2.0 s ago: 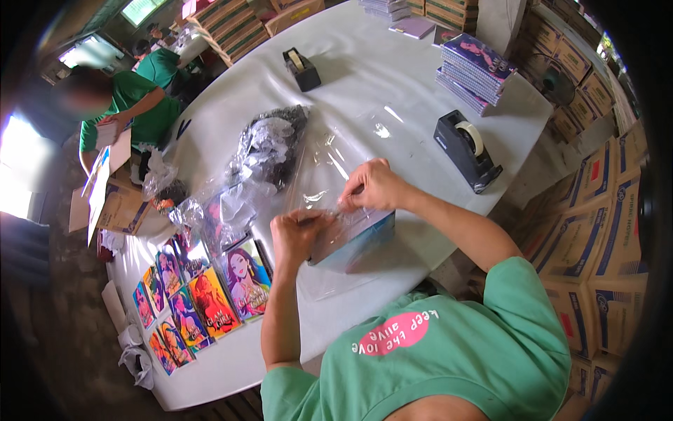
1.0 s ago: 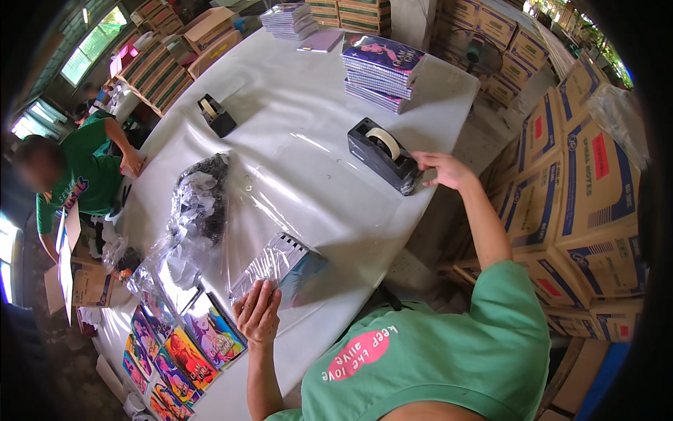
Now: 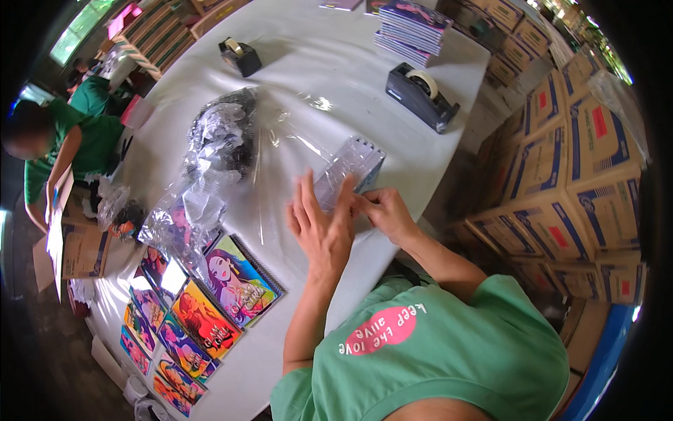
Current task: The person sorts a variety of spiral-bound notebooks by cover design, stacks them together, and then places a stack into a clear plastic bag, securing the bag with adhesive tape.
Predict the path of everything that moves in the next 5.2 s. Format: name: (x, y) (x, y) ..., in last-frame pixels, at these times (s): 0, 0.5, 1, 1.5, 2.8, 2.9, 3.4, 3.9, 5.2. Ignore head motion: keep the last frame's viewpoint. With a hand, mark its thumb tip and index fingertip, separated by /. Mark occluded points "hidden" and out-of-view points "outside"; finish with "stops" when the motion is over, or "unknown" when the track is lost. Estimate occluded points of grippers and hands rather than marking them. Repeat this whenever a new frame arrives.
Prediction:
plastic-wrapped bundle of notebooks: (345, 179) (349, 177) (448, 6) outside (398, 20) stops
lime-green notebook with purple-haired girl: (240, 282) (240, 282) (240, 282) (240, 282) (240, 282) (240, 282) (237, 285) (237, 378) (243, 408)
red and yellow notebook: (205, 319) (205, 319) (205, 319) (205, 319) (205, 319) (207, 316) (212, 309) (210, 387) hidden
left hand: (344, 211)/(341, 184) (344, 185)/(321, 145) outside (445, 27)/(448, 7) (207, 315)/(188, 325) (215, 312)/(191, 323) (214, 310)/(187, 312) (215, 400)/(221, 369) (241, 416)/(237, 405)
right hand: (348, 198)/(354, 214) (398, 170)/(403, 161) (382, 220)/(364, 208) (380, 225)/(364, 210) (275, 298)/(244, 269) (263, 312)/(235, 289) (247, 281)/(242, 271) (220, 342)/(215, 354) (209, 355)/(197, 351)

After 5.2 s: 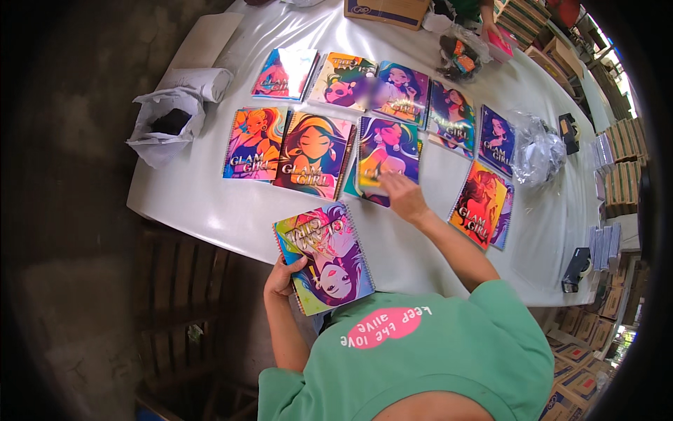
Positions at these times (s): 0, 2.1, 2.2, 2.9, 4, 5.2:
notebook with pink girl in profile: (388, 158) (286, 260) (288, 261) hidden hidden hidden
maroon notebook with headband girl: (313, 155) (268, 144) (281, 177) (258, 277) (261, 253) (350, 211)
maroon notebook with headband girl: hidden (290, 232) (290, 232) (326, 226) hidden hidden
orange notebook with ponytail girl: (253, 143) (253, 143) (253, 143) (253, 143) (279, 133) (482, 208)
orange notebook with ponytail girl: hidden hidden hidden hidden (250, 153) (298, 204)
left hand: (306, 259)/(306, 243) (258, 263)/(270, 248) (259, 263)/(272, 247) (232, 289)/(234, 264) (251, 262)/(248, 251) (269, 232)/(273, 220)
right hand: (383, 189)/(382, 172) (373, 118)/(348, 114) (349, 132)/(328, 135) (339, 212)/(339, 183) (293, 128)/(302, 105) (495, 204)/(503, 181)

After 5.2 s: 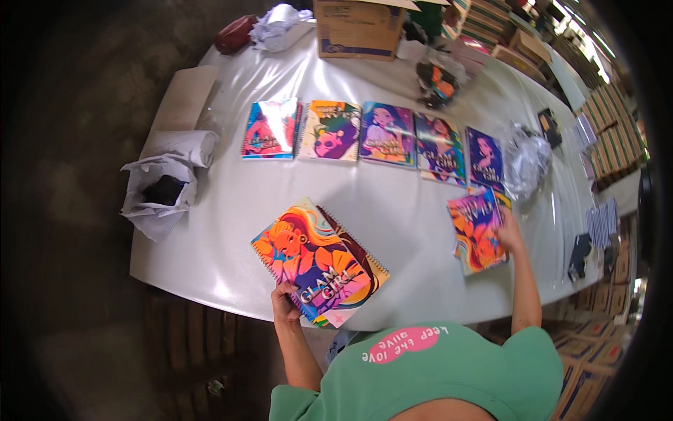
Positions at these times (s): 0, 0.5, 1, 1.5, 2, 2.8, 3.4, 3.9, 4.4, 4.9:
orange notebook with ponytail girl: (312, 263) (300, 251) (300, 251) (300, 251) hidden hidden hidden hidden hidden hidden
blue and pink notebook: (270, 129) (270, 129) (250, 134) (286, 213) (467, 230) stops
blue and pink notebook: hidden hidden (269, 153) (336, 244) (336, 244) (336, 244) (336, 244) (336, 244) hidden hidden
cream notebook with sunglasses girl: (330, 132) (330, 132) (330, 132) (330, 132) (330, 132) (316, 196) (465, 185) (492, 227) stops
cream notebook with sunglasses girl: hidden hidden hidden hidden hidden (342, 261) (287, 276) (323, 256) stops
violet notebook with teal-haired girl: (388, 134) (388, 134) (388, 134) (388, 134) (388, 134) (388, 134) (388, 134) (388, 134) (384, 138) (383, 198)
left hand: (289, 292)/(291, 280) (280, 264)/(239, 254) (238, 149)/(232, 152) (271, 238)/(269, 218) (417, 201)/(387, 180) (316, 230)/(284, 213) (273, 301)/(259, 290) (341, 200)/(304, 187) (367, 148)/(355, 150) (340, 225)/(331, 218)
right hand: (489, 221)/(493, 199) (283, 129)/(304, 117) (260, 117)/(269, 108) (383, 216)/(385, 196) (470, 196)/(469, 184) (347, 201)/(338, 178) (488, 205)/(491, 174) (501, 235)/(510, 219) (436, 176)/(432, 163) (441, 196)/(431, 168)

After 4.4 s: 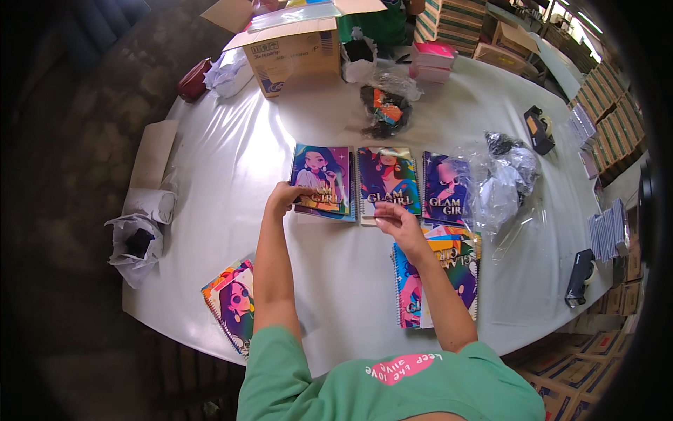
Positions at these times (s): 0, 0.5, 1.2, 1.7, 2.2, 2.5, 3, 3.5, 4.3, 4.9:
violet notebook with teal-haired girl: (322, 181) (251, 272) (220, 327) (235, 256) (425, 284) (425, 284) (425, 284) (425, 284) (425, 284) (446, 282)
violet notebook with teal-haired girl: hidden (323, 242) (444, 273) (262, 346) (246, 319) (246, 319) (246, 319) (246, 319) hidden hidden
dark green notebook with earring girl: (389, 181) (389, 181) (389, 181) (389, 181) (389, 181) (392, 176) (335, 175) (154, 353) (254, 326) (254, 326)
dark green notebook with earring girl: hidden hidden hidden hidden (388, 220) (390, 219) (353, 263) (264, 285) (457, 268) (501, 312)
left hand: (311, 191)/(301, 193) (233, 290)/(234, 280) (198, 357)/(179, 330) (219, 323)/(189, 277) (393, 256)/(356, 232) (383, 188)/(363, 182) (311, 221)/(300, 202) (168, 390)/(146, 360) (345, 295)/(308, 272) (437, 299)/(443, 282)
right hand: (375, 222)/(376, 205) (352, 258)/(346, 221) (466, 282)/(469, 261) (271, 318)/(269, 292) (384, 359)/(368, 352) (414, 206)/(420, 190) (394, 194)/(372, 186) (291, 281)/(282, 262) (477, 281)/(477, 261) (523, 320)/(515, 303)

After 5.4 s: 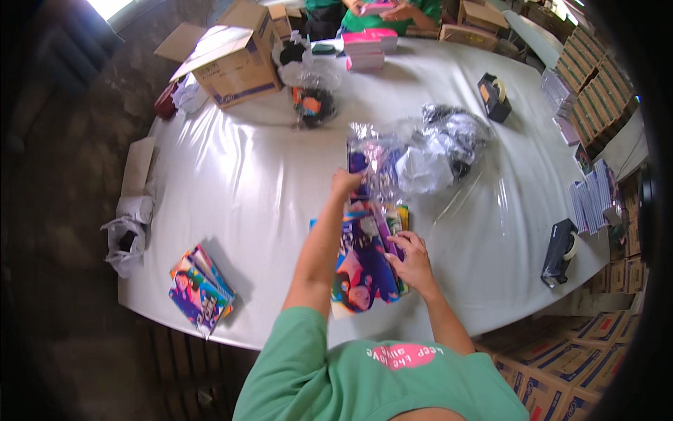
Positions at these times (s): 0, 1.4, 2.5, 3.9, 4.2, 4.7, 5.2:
navy notebook with pink girl: (370, 168) (131, 336) (188, 306) hidden hidden hidden (262, 313)
navy notebook with pink girl: hidden (380, 259) (371, 266) (341, 301) hidden hidden hidden
stack of assorted spiral notebooks: hidden (367, 251) (357, 261) (325, 267) (428, 281) (458, 263) (498, 273)
left hand: (361, 174)/(342, 171) (146, 357)/(143, 346) (199, 285)/(207, 282) (301, 281)/(304, 263) (397, 303)/(394, 263) (440, 281)/(426, 247) (506, 285)/(490, 247)
right hand: (392, 253)/(394, 235) (403, 250)/(404, 228) (396, 255)/(394, 228) (351, 300)/(366, 246) (460, 318)/(493, 265) (509, 290)/(528, 240) (514, 287)/(522, 248)

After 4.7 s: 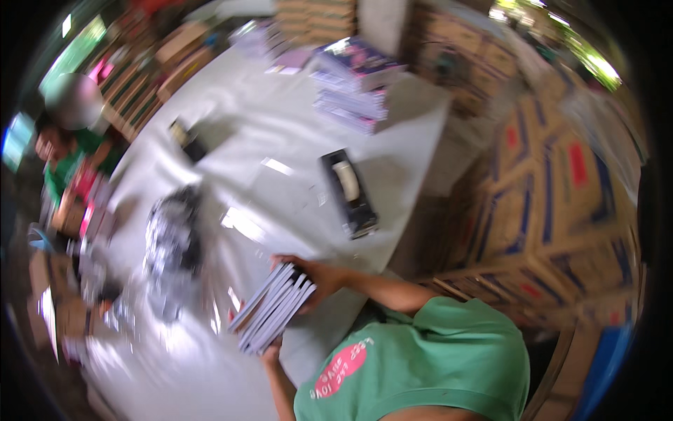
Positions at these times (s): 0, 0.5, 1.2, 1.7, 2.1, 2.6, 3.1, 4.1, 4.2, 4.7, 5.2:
stack of assorted spiral notebooks: (271, 307) (302, 288) (280, 288) (281, 282) (307, 288) (271, 253) (273, 252) (268, 266) (267, 266) (264, 270) (272, 272)
clear plastic wrapping sheet: (258, 237) (258, 237) (258, 237) (258, 237) (258, 237) (258, 237) (258, 237) (241, 292) (241, 283) (249, 284) (268, 277)
left hand: (275, 330)/(239, 319) (298, 310)/(248, 300) (239, 314)/(237, 316) (277, 321)/(217, 293) (285, 302)/(251, 288) (255, 264)/(239, 273) (248, 300)/(217, 290) (280, 289)/(229, 259) (285, 286)/(235, 256) (289, 276)/(232, 258) (210, 244)/(192, 229)
right hand: (304, 312)/(277, 254) (323, 290)/(296, 250) (291, 222)/(277, 217) (311, 287)/(288, 238) (311, 268)/(294, 248) (276, 242)/(280, 236) (278, 243)/(280, 242) (273, 257)/(276, 253) (273, 259)/(276, 253) (267, 269)/(271, 222) (274, 270)/(271, 227)

